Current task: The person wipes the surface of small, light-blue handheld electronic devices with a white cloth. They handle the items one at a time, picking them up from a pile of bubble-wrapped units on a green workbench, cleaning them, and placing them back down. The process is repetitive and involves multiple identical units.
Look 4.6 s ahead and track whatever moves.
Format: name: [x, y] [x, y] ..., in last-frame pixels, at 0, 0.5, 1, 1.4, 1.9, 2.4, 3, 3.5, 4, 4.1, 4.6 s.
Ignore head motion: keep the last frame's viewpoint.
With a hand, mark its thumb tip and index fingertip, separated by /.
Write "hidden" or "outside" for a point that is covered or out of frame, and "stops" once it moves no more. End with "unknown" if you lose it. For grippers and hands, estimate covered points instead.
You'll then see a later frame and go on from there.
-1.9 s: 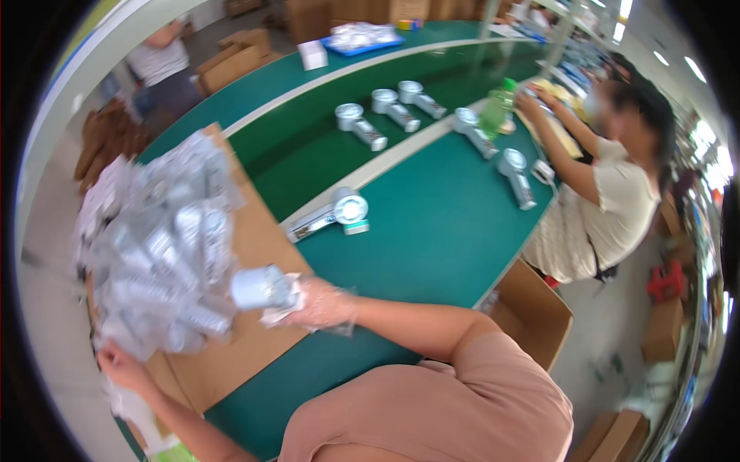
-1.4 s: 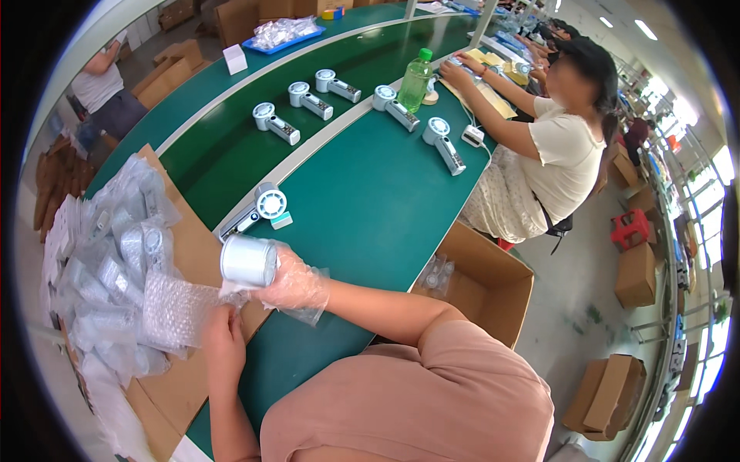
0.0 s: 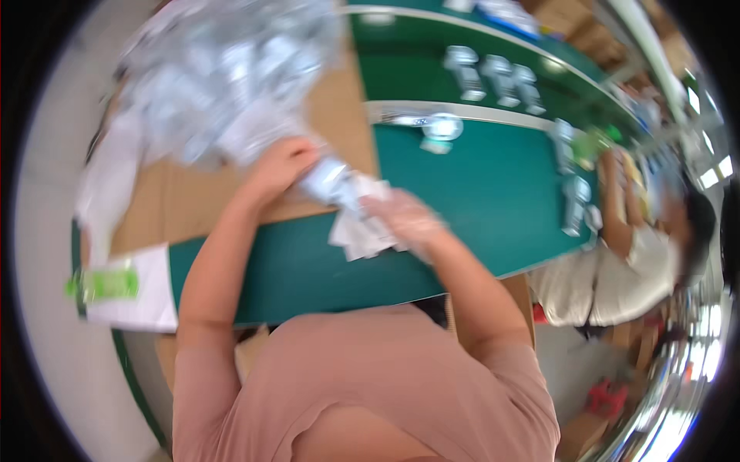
white cloth: [361, 229] [345, 225] [353, 224] [355, 205] [376, 251] [451, 187] hidden hidden hidden hidden hidden
light-blue handheld fan: [334, 185] [336, 169] [351, 160] [345, 168] [361, 208] [181, 34] hidden hidden hidden hidden hidden
light-blue handheld fan: [465, 72] [465, 72] [465, 72] [465, 72] [465, 72] [465, 72] [437, 61] [480, 74] [534, 163] stops
light-blue handheld fan: [501, 80] [501, 80] [501, 80] [501, 80] [501, 80] [501, 80] [501, 80] [500, 77] [552, 164] stops
light-blue handheld fan: [527, 88] [527, 88] [527, 88] [527, 88] [527, 88] [527, 88] [527, 88] [527, 88] [527, 88] [527, 88] [499, 68]
bubble-wrap bag: [264, 133] [307, 75] [351, 123] [345, 167] [365, 195] [182, 31] hidden hidden hidden hidden hidden
left hand: [323, 154]/[319, 162] [314, 163]/[312, 144] [330, 159]/[332, 149] [306, 161]/[314, 162] [335, 164]/[331, 170] [185, 59]/[185, 46] [358, 174]/[359, 171] stops
right hand: [367, 197]/[365, 207] [363, 187]/[343, 187] [365, 188]/[354, 194] [364, 223]/[365, 204] [394, 253]/[381, 220] [473, 172]/[472, 162] [433, 87]/[447, 85] [482, 105]/[493, 105] [560, 167]/[566, 176] [556, 137]/[559, 146] [504, 93]/[508, 93]

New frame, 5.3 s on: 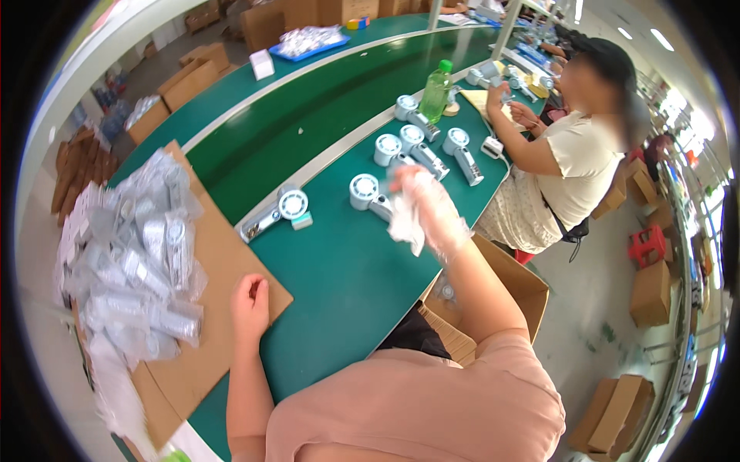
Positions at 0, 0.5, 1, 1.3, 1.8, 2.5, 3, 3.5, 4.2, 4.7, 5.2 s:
white cloth: [407, 219] [283, 299] [298, 268] [291, 283] [275, 284] [276, 254] [274, 267] [277, 293] [313, 275] [352, 258] [280, 270]
light-blue handheld fan: [373, 198] [378, 205] [378, 205] [378, 205] [378, 205] [378, 205] [378, 205] [378, 205] [378, 205] [325, 219] [212, 290]
green plastic bottle: outside outside outside outside [165, 401] [278, 336] [282, 332] [248, 348] outside outside outside
left hand: [263, 283]/[262, 282] [237, 308]/[238, 305] [223, 349]/[215, 344] outside [178, 411]/[159, 394] [263, 325]/[293, 328] [264, 321]/[292, 325] [244, 361]/[248, 335] outside [258, 334]/[257, 315] [232, 322]/[217, 307]
right hand: [403, 185]/[392, 178] [291, 274]/[274, 275] [321, 228]/[277, 252] [307, 241]/[265, 264] [274, 274]/[263, 274] [279, 250]/[269, 250] [271, 258]/[275, 270] [271, 276]/[269, 280] [313, 264]/[309, 259] [352, 237]/[344, 231] [290, 236]/[279, 233]

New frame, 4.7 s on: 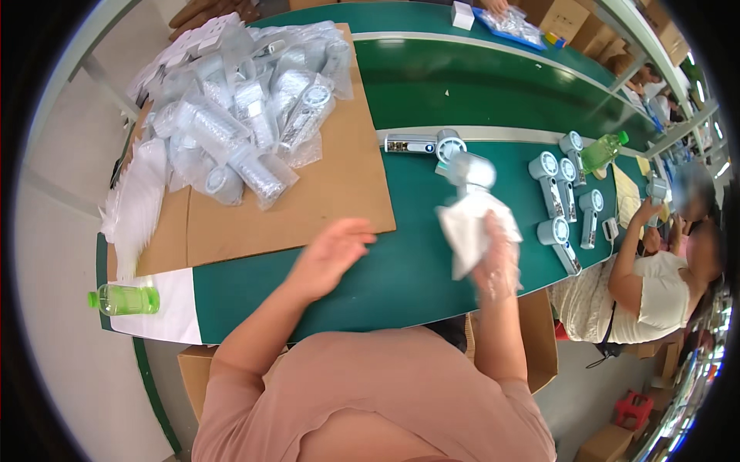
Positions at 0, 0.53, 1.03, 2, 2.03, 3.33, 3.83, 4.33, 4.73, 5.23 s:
white cloth: [469, 231] [413, 195] [339, 204] [383, 172] [379, 174] [391, 222] [424, 250] [394, 265] [400, 255] [437, 253]
light-blue handheld fan: [472, 182] [322, 168] [360, 193] [339, 179] [334, 178] [428, 174] [434, 191] [365, 218] [367, 216] [416, 206]
bubble-wrap bag: hidden hidden hidden hidden hidden [144, 160] [288, 167] [317, 165] [313, 170] [322, 169]
left hand: [347, 237]/[355, 219] [321, 209]/[311, 187] [338, 234]/[330, 210] [343, 222]/[328, 192] [347, 221]/[330, 191] [165, 166]/[164, 163] [336, 206]/[330, 200] [341, 191]/[343, 196] [343, 196]/[338, 197] [362, 206]/[348, 203]
right hand: [484, 213]/[477, 204] [449, 175]/[435, 164] [355, 228]/[356, 188] [370, 162]/[354, 160] [367, 166]/[353, 161] [387, 210]/[393, 199] [424, 240]/[427, 217] [389, 245]/[390, 234] [398, 236]/[395, 235] [448, 235]/[443, 234]

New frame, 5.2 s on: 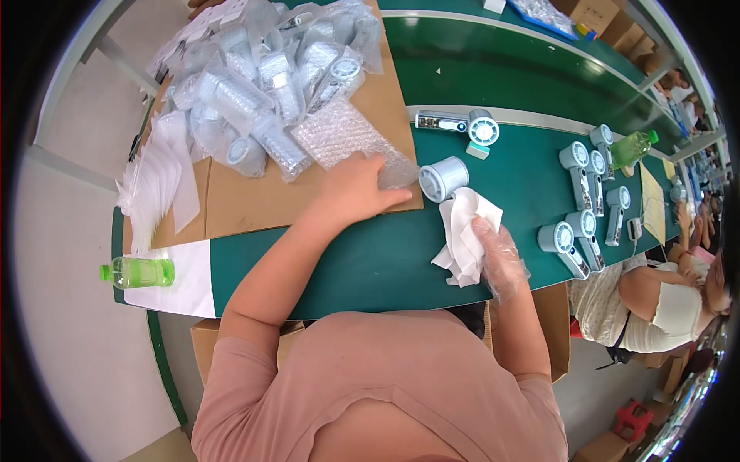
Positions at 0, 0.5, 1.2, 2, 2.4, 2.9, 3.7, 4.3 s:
white cloth: [465, 236] [420, 233] [419, 234] [422, 239] [417, 233] [386, 208] [409, 199] [418, 206]
light-blue handheld fan: [446, 185] [393, 188] [392, 194] [385, 195] [376, 184] [366, 172] [412, 131] [433, 144]
bubble-wrap bag: [350, 141] [345, 138] [347, 140] [341, 146] [389, 106] [335, 100] [411, 61] [423, 119]
left hand: [390, 181]/[376, 178] [373, 166]/[369, 174] [375, 169]/[371, 166] [371, 169]/[370, 172] [405, 179]/[404, 176] [324, 163]/[323, 154] [366, 140]/[367, 120] [393, 159]/[391, 150]
right hand: [477, 217]/[471, 216] [422, 220]/[420, 210] [422, 226]/[420, 216] [418, 225]/[416, 224] [420, 209]/[412, 211] [390, 200]/[390, 198] [433, 175]/[401, 183] [444, 184]/[415, 186]

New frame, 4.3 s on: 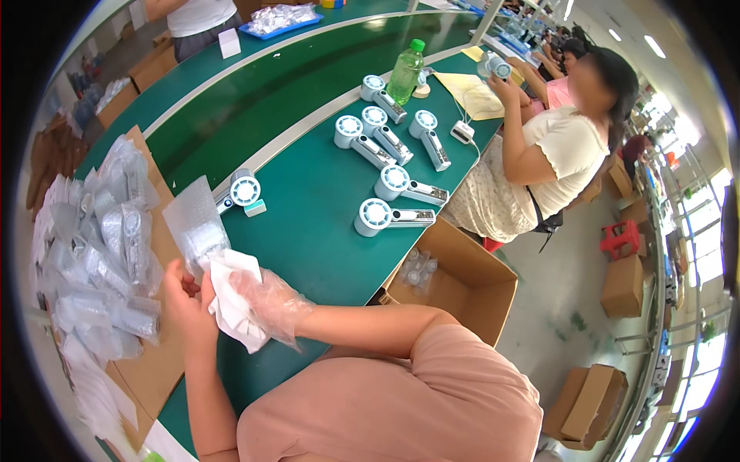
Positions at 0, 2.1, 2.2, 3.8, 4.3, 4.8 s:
white cloth: [235, 300] [365, 265] [356, 271] [209, 281] [208, 268] [223, 280]
light-blue handheld fan: [208, 246] [357, 219] [346, 222] [225, 315] [223, 291] [242, 259]
light-blue handheld fan: [392, 217] [357, 219] [346, 222] [224, 315] [223, 291] [243, 258]
left hand: [198, 276]/[194, 269] [238, 305]/[237, 296] [246, 304]/[246, 295] [234, 333]/[212, 317] [237, 322]/[213, 306] [263, 311]/[234, 290]
right hand: [234, 271]/[225, 284] [372, 249]/[363, 243] [360, 253]/[350, 247] [213, 295]/[202, 280] [230, 254]/[214, 257] [229, 260]/[223, 258]

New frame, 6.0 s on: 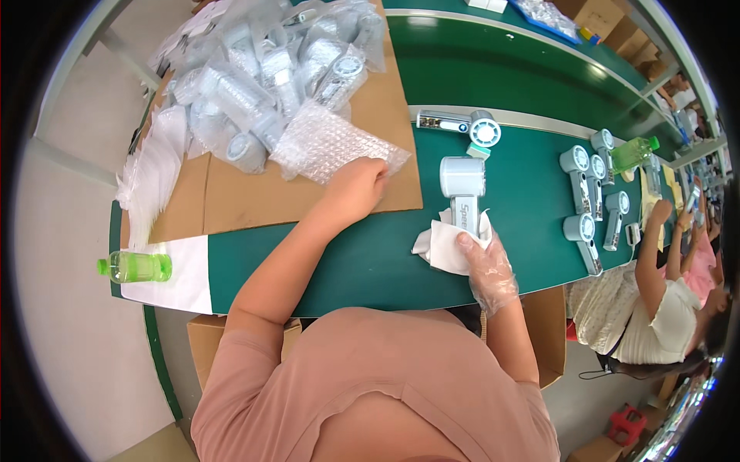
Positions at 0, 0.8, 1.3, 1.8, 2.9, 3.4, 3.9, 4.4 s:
white cloth: [445, 245] [420, 239] [403, 231] [405, 214] [421, 238] [423, 237] [457, 262] [462, 235]
light-blue handheld fan: [464, 194] [399, 192] [403, 192] [409, 157] [388, 224] [394, 220] [412, 240] [426, 182]
light-blue handheld fan: [464, 194] [399, 192] [403, 192] [409, 157] [388, 224] [394, 220] [412, 240] [426, 182]
bubble-wrap bag: [335, 146] [331, 146] [331, 136] [401, 102] [394, 188] [387, 180] [412, 199] [422, 174]
left hand: [387, 179]/[376, 177] [373, 170]/[371, 176] [394, 176]/[395, 171] [386, 185]/[382, 175] [356, 195]/[365, 190] [380, 197]/[385, 191] [404, 213]/[404, 211] [406, 136]/[405, 135]
right hand: [460, 232]/[460, 212] [426, 215]/[427, 216] [404, 209]/[404, 206] [416, 194]/[408, 193] [429, 251]/[430, 238] [404, 247]/[399, 220] [448, 234]/[454, 235] [478, 192]/[479, 199]

